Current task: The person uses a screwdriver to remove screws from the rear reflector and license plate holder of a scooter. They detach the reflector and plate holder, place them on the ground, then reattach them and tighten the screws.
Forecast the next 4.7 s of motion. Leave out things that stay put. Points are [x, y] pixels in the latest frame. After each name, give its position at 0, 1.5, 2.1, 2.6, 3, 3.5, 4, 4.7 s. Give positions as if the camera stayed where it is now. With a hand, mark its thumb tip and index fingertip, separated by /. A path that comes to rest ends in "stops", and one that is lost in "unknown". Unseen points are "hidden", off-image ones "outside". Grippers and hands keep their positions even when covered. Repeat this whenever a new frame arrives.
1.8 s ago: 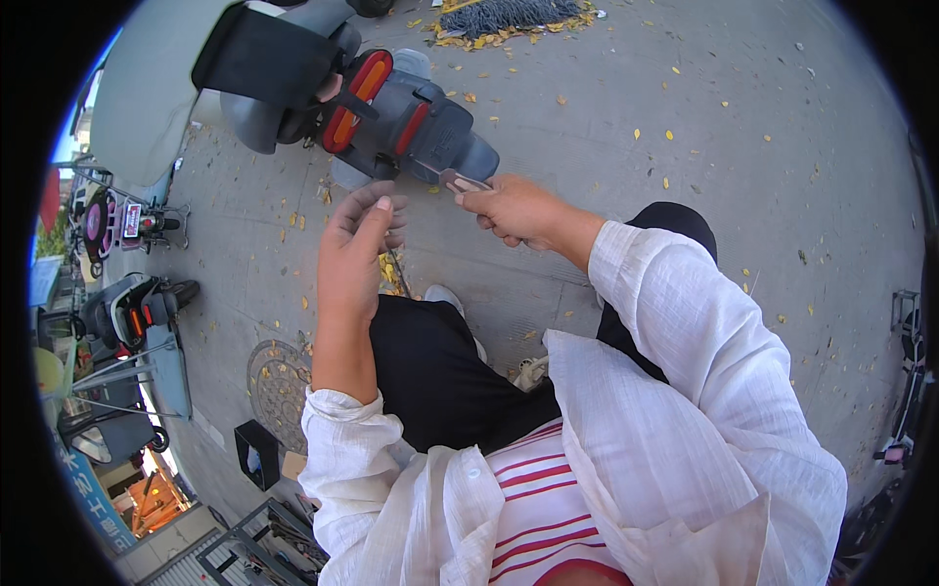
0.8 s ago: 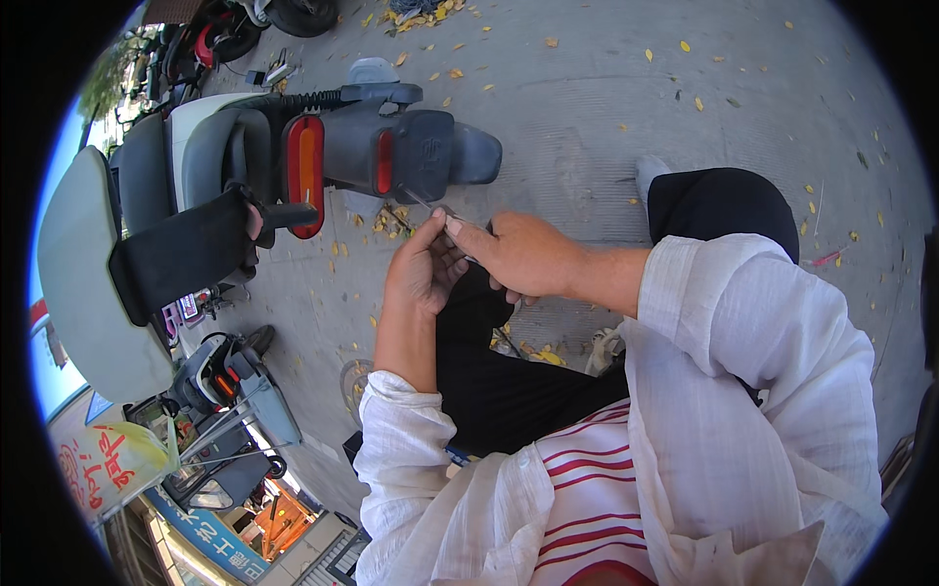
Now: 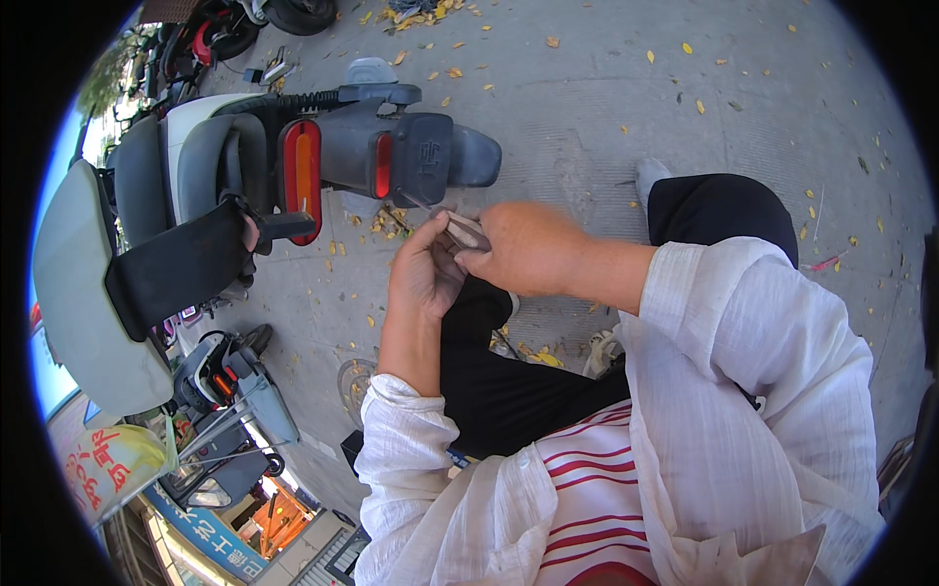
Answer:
screwdriver with brown and beige handle: [459, 229] [453, 231] [451, 227] [447, 225] [449, 224] [448, 221] [450, 210] [464, 208]
left hand: [438, 204]/[459, 211] [446, 208]/[464, 208] [431, 207]/[454, 206] [434, 207]/[457, 209] [440, 210]/[462, 207] [437, 210]/[457, 206] [390, 202]/[416, 198] [399, 195]/[412, 194]
right hand: [468, 262]/[499, 246] [468, 266]/[480, 219] [466, 250]/[480, 221] [467, 252]/[473, 218] [461, 251]/[471, 215] [461, 251]/[470, 212] [494, 239]/[479, 206] [497, 229]/[483, 201]

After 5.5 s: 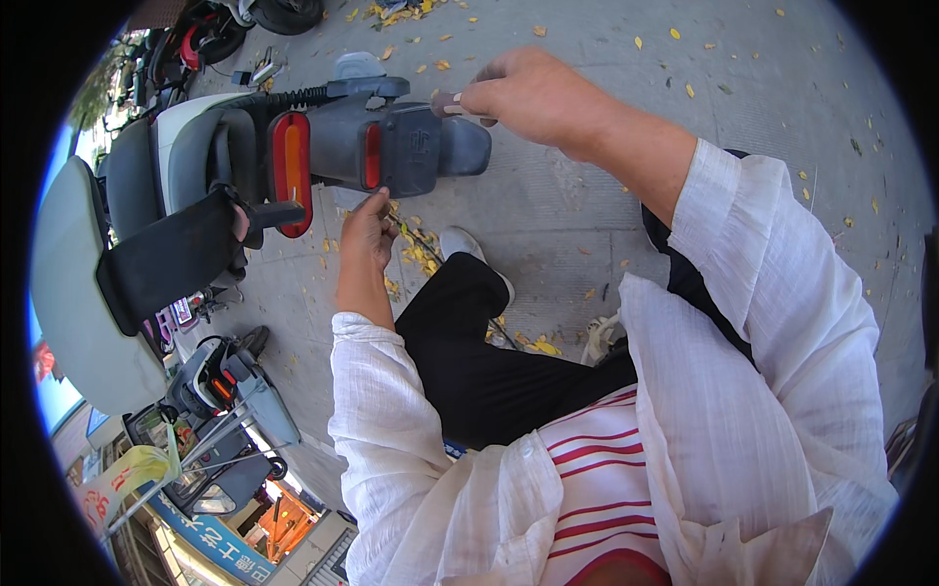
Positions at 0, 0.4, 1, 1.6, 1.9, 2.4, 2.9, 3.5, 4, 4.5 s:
screwdriver with brown and beige handle: [448, 104] [441, 104] [438, 116] [436, 119] [435, 122] [436, 124] [440, 138] [439, 136] [441, 138] [436, 130]
left hand: [383, 192]/[387, 192] [401, 191]/[402, 194] [394, 187]/[392, 192] [378, 177]/[366, 171] [375, 177]/[366, 169] [374, 179]/[365, 168] [375, 178]/[366, 168] [376, 177]/[367, 169] [406, 176]/[404, 184] [388, 185]/[387, 186]
right hand: [456, 101]/[482, 103] [455, 106]/[481, 107] [451, 115]/[480, 117] [442, 118]/[474, 117] [443, 121]/[477, 121] [445, 122]/[475, 112] [446, 124]/[456, 152] [452, 155]/[469, 149] [449, 135]/[467, 148] [450, 132]/[461, 137]

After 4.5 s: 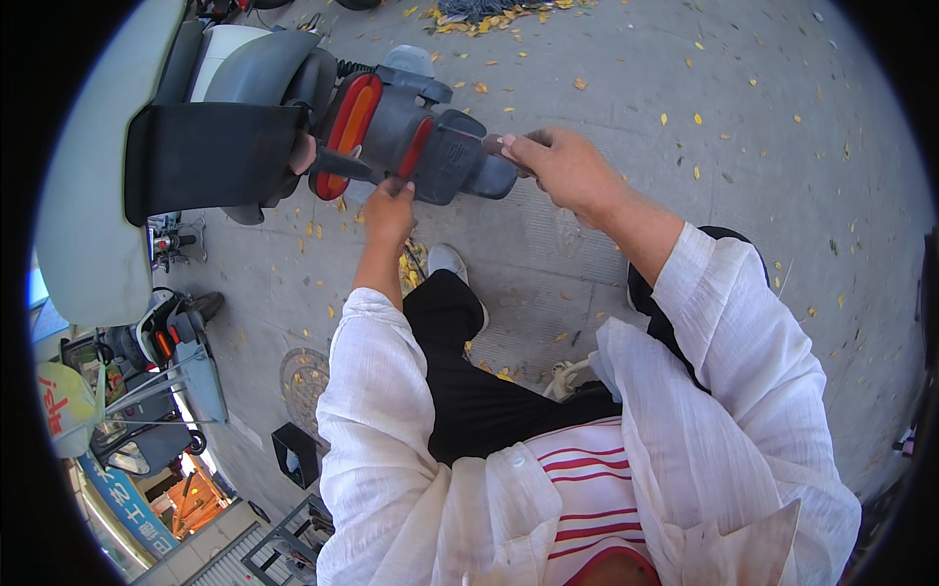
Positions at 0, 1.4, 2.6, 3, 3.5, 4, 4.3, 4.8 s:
left hand: [412, 182]/[407, 183] [398, 158]/[392, 160] [408, 156]/[400, 163] [409, 156]/[404, 159] [409, 157]/[405, 160] [413, 161]/[407, 162] [414, 162]/[407, 164] [424, 163]/[410, 159]
right hand: [510, 150]/[513, 158] [506, 173]/[504, 145] [506, 172]/[522, 150] [505, 159]/[521, 154] [507, 176]/[519, 167] [509, 156]/[517, 179] [509, 170]/[519, 142] [508, 148]/[521, 150]

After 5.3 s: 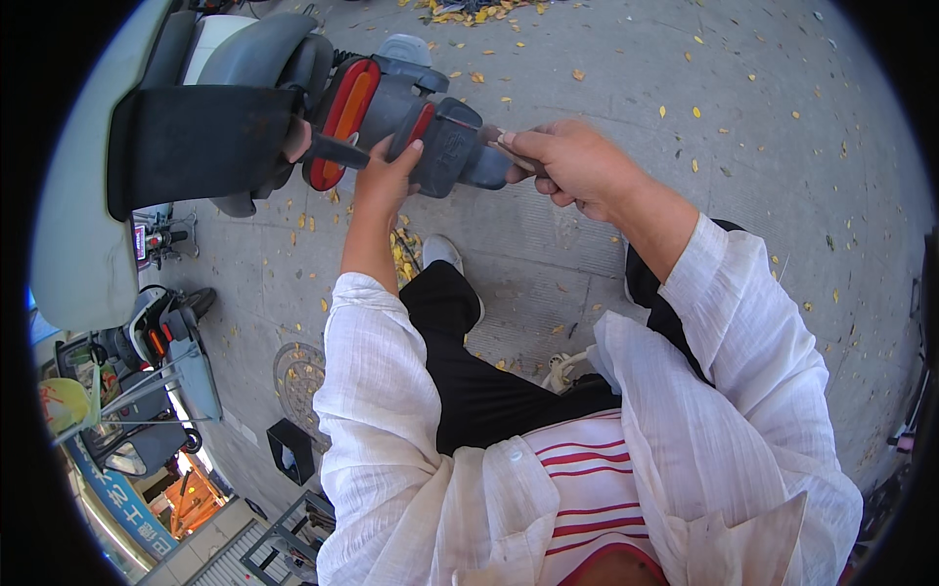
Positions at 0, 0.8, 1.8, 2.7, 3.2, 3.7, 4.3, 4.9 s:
left hand: [422, 142]/[398, 140] [415, 137]/[405, 136] [412, 136]/[405, 137] [415, 136]/[408, 137] [429, 128]/[421, 127] [432, 123]/[424, 124] [420, 131]/[411, 132] [414, 133]/[408, 137]
right hand: [508, 146]/[513, 158] [514, 167]/[525, 144] [517, 151]/[536, 145] [518, 166]/[530, 131] [525, 149]/[524, 111] [517, 149]/[518, 115] [519, 161]/[518, 129] [513, 157]/[516, 152]

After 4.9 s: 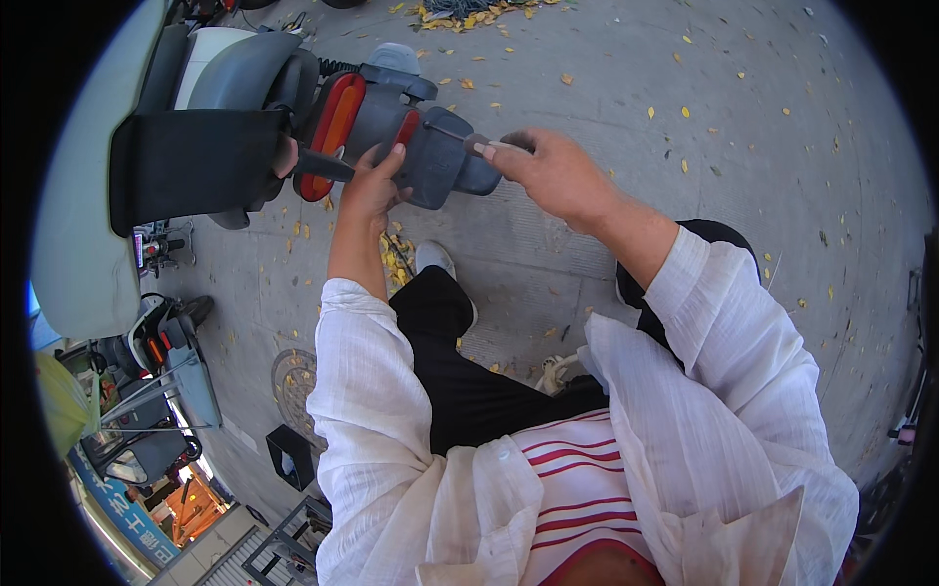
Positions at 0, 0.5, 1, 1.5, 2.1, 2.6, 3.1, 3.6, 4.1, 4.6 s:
left hand: [402, 142]/[396, 146] [403, 142]/[395, 145] [403, 144]/[394, 145] [402, 142]/[395, 145] [404, 146]/[395, 145] [405, 147]/[392, 146] [404, 143]/[395, 145] [418, 145]/[397, 150] [431, 151]/[406, 145] [429, 153]/[404, 144]
right hand: [496, 165]/[500, 159] [499, 161]/[498, 153] [496, 146]/[500, 139] [494, 163]/[501, 134] [496, 160]/[500, 139] [497, 153]/[504, 150] [491, 156]/[501, 150] [492, 164]/[500, 140] [496, 170]/[502, 139] [497, 168]/[506, 152]

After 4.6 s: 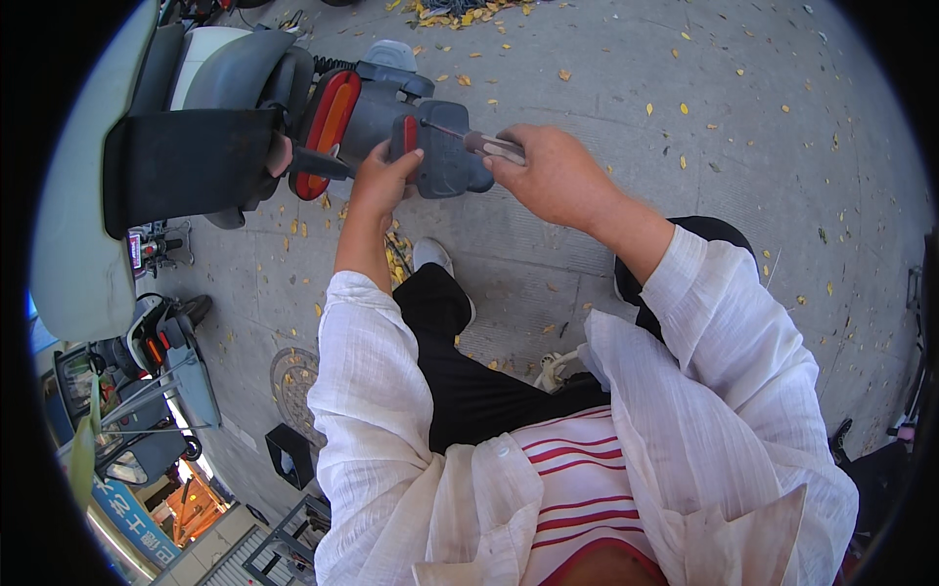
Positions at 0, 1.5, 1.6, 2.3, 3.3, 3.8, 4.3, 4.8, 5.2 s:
screwdriver with brown and beige handle: [480, 144] [465, 169] [465, 169] [471, 163] [482, 153] [486, 145] stops
dark plastic license plate holder with red reflector: [436, 148] [413, 171] [413, 170] [420, 169] [431, 156] [438, 138] [443, 149] [433, 153] [433, 152]
left hand: [426, 150]/[401, 142] [394, 167]/[381, 167] [395, 166]/[381, 166] [399, 170]/[384, 167] [411, 175]/[388, 160] [432, 144]/[409, 139] [425, 136]/[402, 132] [414, 141]/[390, 135] [412, 143]/[390, 137]
right hand: [494, 165]/[503, 149] [497, 166]/[498, 214] [499, 166]/[500, 215] [501, 158]/[499, 211] [492, 162]/[511, 196] [499, 155]/[513, 151] [510, 162]/[500, 134] [507, 169]/[517, 153] [507, 145]/[515, 137]

